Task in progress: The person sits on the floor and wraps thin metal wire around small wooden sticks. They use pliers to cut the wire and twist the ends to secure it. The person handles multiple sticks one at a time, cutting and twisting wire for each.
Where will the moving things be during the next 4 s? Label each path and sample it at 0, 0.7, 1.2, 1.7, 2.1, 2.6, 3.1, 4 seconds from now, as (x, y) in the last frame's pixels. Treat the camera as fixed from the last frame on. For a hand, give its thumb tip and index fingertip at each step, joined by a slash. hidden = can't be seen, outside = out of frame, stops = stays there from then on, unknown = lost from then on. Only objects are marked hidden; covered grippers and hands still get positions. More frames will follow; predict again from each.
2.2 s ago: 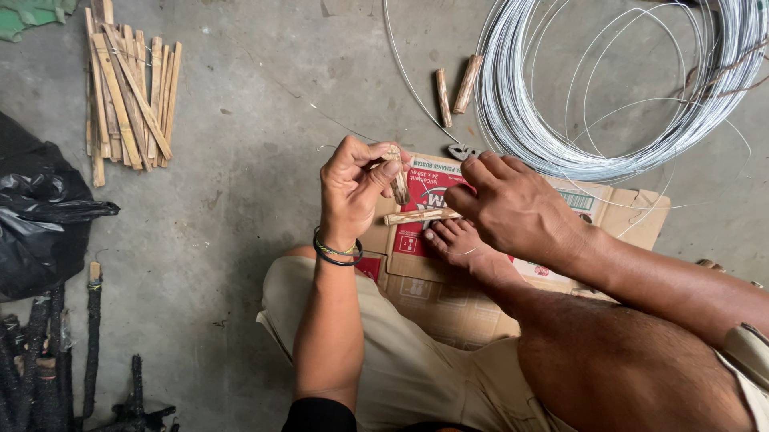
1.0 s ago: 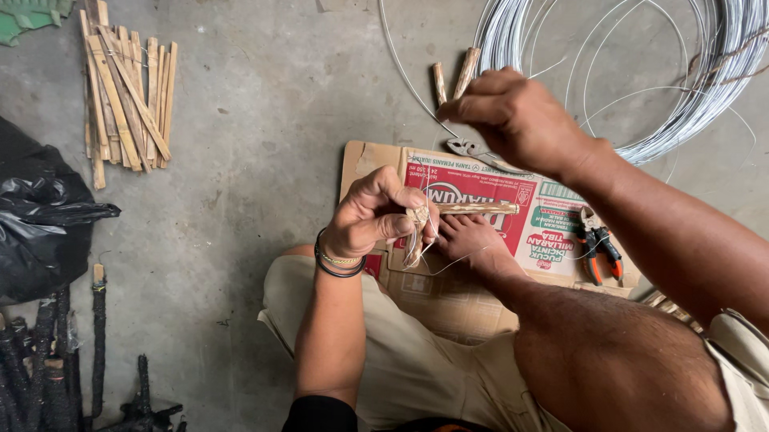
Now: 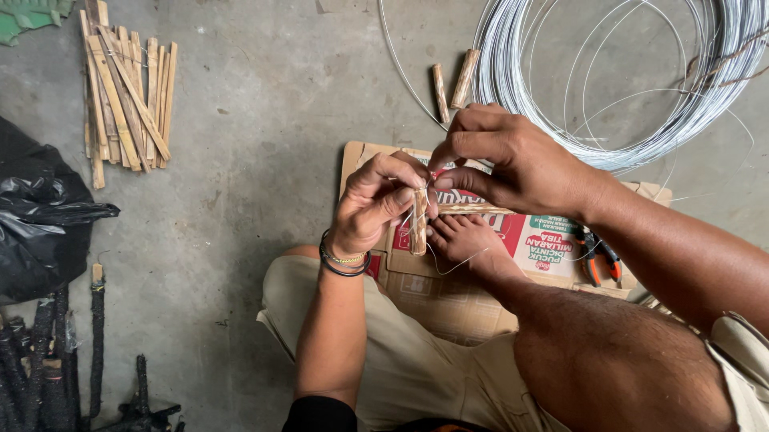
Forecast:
short wooden stick: (419, 220) (419, 222) (418, 223) (394, 202) (388, 203) (404, 227) (405, 228) (365, 182)
thin metal wire piece: (429, 180) (430, 178) (436, 172) (414, 156) (408, 158) (422, 172) (434, 173) (383, 150)
left hand: (408, 192)/(411, 185) (412, 188)/(416, 184) (411, 191)/(416, 187) (380, 170)/(384, 164) (371, 170)/(375, 164) (386, 188)/(393, 180) (390, 195)/(397, 191) (347, 154)/(344, 148)
right hand: (446, 184)/(436, 165) (438, 160)/(454, 156) (471, 107)/(485, 115) (540, 141)/(550, 155) (543, 156)/(551, 162) (500, 117)/(512, 122) (533, 101)/(548, 112) (551, 214)/(538, 208)

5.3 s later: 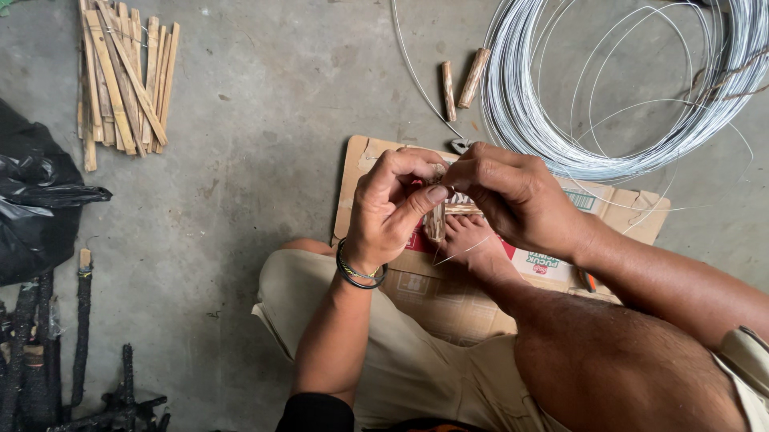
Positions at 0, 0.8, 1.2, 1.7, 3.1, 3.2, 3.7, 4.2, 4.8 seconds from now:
short wooden stick: (436, 211) (444, 220) (445, 217) (449, 208) (440, 187) (442, 185) (435, 182) (420, 168) (455, 136)
thin metal wire piece: (440, 175) (449, 193) (460, 195) (453, 194) (458, 190) (458, 191) (411, 119) (438, 134) (485, 110)
left hand: (440, 190)/(429, 174) (438, 202)/(451, 182) (440, 197)/(450, 187) (438, 188)/(443, 173) (447, 195)/(430, 160) (450, 198)/(435, 159) (438, 192)/(429, 159) (417, 182)/(396, 149) (433, 167)/(429, 137)
right hand: (474, 195)/(451, 185) (472, 193)/(487, 206) (483, 210)/(516, 220) (454, 255)/(461, 250) (483, 216)/(473, 193) (484, 204)/(478, 187) (466, 231)/(458, 197) (448, 197)/(461, 149) (457, 162)/(469, 141)

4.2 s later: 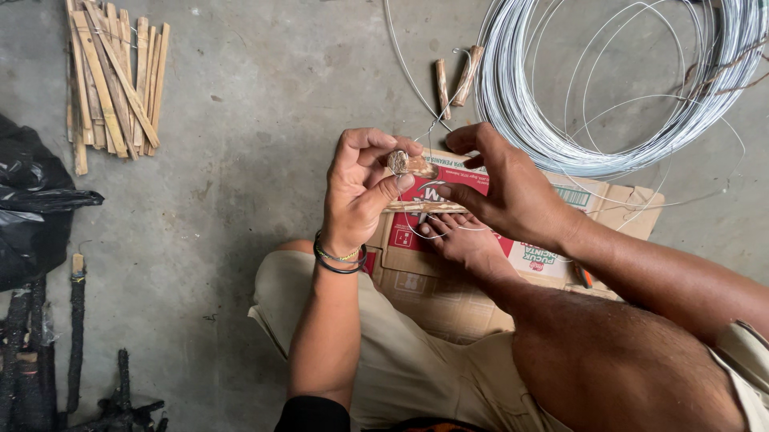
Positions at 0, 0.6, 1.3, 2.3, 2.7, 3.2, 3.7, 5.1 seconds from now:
short wooden stick: (412, 164) (447, 132) (440, 143) (415, 159) (416, 159) (419, 161) (415, 163) (410, 157)
thin metal wire piece: (430, 130) (477, 106) (456, 121) (420, 135) (424, 136) (432, 143) (422, 143) (416, 142)
left hand: (409, 178)/(388, 145) (426, 163)/(421, 133) (409, 149)/(419, 130) (421, 168)/(406, 128) (418, 163)/(416, 141) (421, 169)/(423, 145) (422, 170)/(423, 147) (411, 157)/(408, 142)
right hand: (441, 193)/(454, 145) (450, 158)/(462, 136) (455, 159)/(443, 143) (449, 176)/(438, 147) (452, 177)/(456, 160) (468, 155)/(469, 145) (469, 154)/(462, 150) (441, 160)/(445, 160)

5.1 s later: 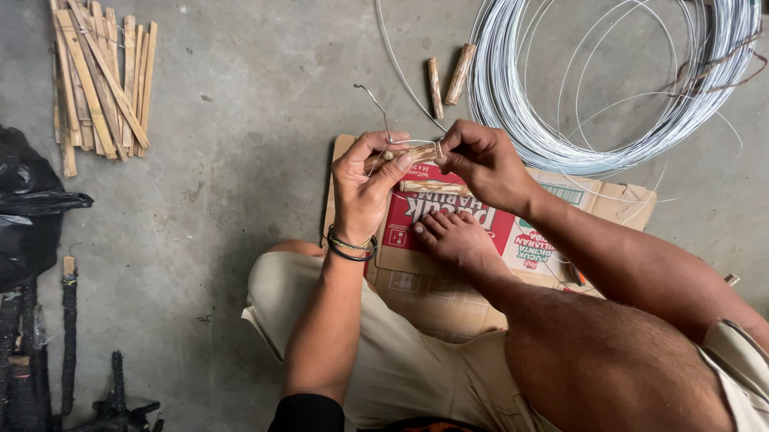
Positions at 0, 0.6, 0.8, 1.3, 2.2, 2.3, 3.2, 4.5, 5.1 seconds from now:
short wooden stick: (405, 156) (406, 154) (402, 151) (403, 152) (416, 161) (417, 161) (434, 144) (434, 147) (437, 154)
thin metal wire piece: (411, 142) (414, 140) (409, 135) (412, 139) (407, 154) (411, 154) (439, 131) (438, 132) (432, 148)
left hand: (406, 156)/(403, 141) (410, 154)/(404, 137) (404, 149)/(397, 134) (407, 153)/(400, 137) (418, 166)/(413, 155) (420, 168)/(415, 158) (398, 166)/(386, 139) (399, 161)/(389, 135) (425, 168)/(415, 145)
right hand: (437, 160)/(441, 159) (440, 155)/(441, 155) (440, 159)/(443, 159) (442, 170)/(443, 170) (438, 181)/(441, 152) (440, 190)/(439, 140) (457, 158)/(458, 137) (454, 170)/(457, 133) (445, 154)/(443, 150)

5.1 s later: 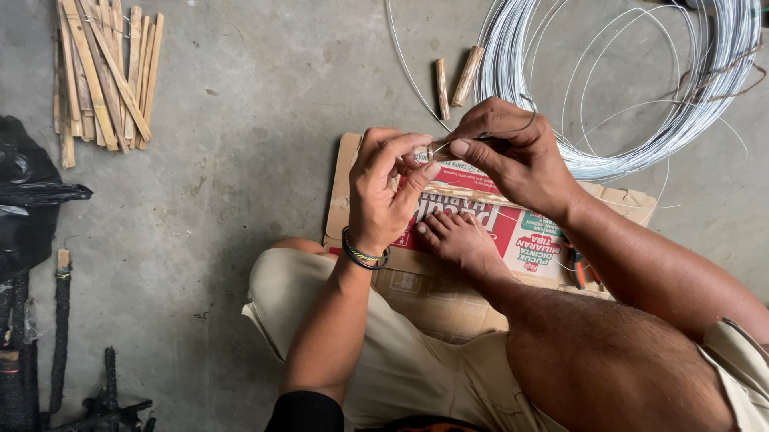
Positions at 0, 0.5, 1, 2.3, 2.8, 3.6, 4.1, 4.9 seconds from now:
short wooden stick: (447, 150) (450, 148) (449, 151) (443, 134) (444, 138) (445, 135) (450, 133) (453, 146)
thin metal wire piece: (442, 144) (438, 143) (437, 146) (435, 121) (444, 118) (437, 123) (438, 122) (455, 134)
left hand: (435, 164)/(426, 140) (407, 158)/(418, 141) (428, 164)/(424, 144) (414, 148)/(416, 134) (415, 145)/(418, 145) (405, 148)/(411, 141) (415, 151)/(421, 143) (418, 155)/(419, 150)
right hand: (456, 150)/(453, 146) (460, 141)/(453, 145) (458, 144)/(451, 148) (431, 210)/(438, 200) (471, 153)/(477, 148) (454, 163)/(462, 160) (471, 149)/(483, 145) (454, 183)/(454, 173)

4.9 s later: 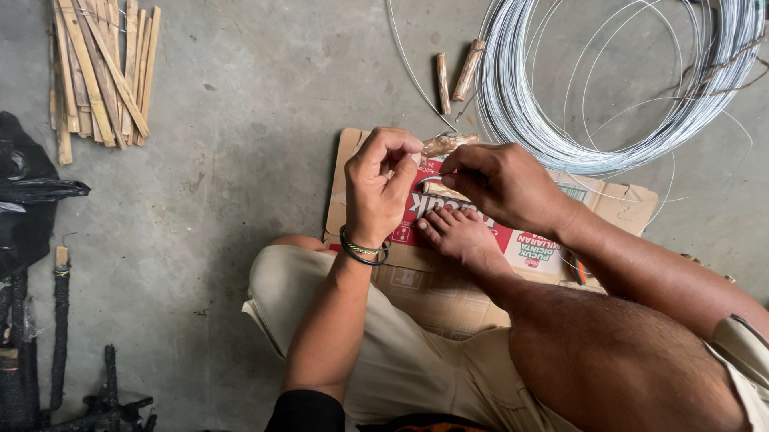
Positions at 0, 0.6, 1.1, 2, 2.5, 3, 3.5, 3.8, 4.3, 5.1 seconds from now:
short wooden stick: (448, 144) (454, 133) (456, 134) (452, 130) (463, 143) (461, 127) (426, 116) (420, 110) (423, 123) (421, 113)
thin metal wire piece: (449, 132) (436, 149) (441, 150) (440, 123) (459, 133) (444, 127) (405, 135) (400, 122) (412, 146) (468, 154)
left hand: (413, 154)/(414, 148) (424, 161)/(414, 136) (426, 159)/(419, 145) (421, 154)/(430, 140) (426, 155)/(435, 151) (427, 154)/(441, 144) (389, 135)/(399, 122) (393, 137)/(397, 120) (408, 153)/(409, 136) (410, 151)/(410, 122)
right hand: (449, 182)/(449, 171) (455, 171)/(451, 181) (461, 168)/(459, 178) (444, 177)/(446, 143) (445, 178)/(448, 147) (445, 183)/(450, 154) (530, 213)/(521, 196) (591, 162)/(593, 157) (643, 130)/(637, 126) (595, 154)/(593, 151)

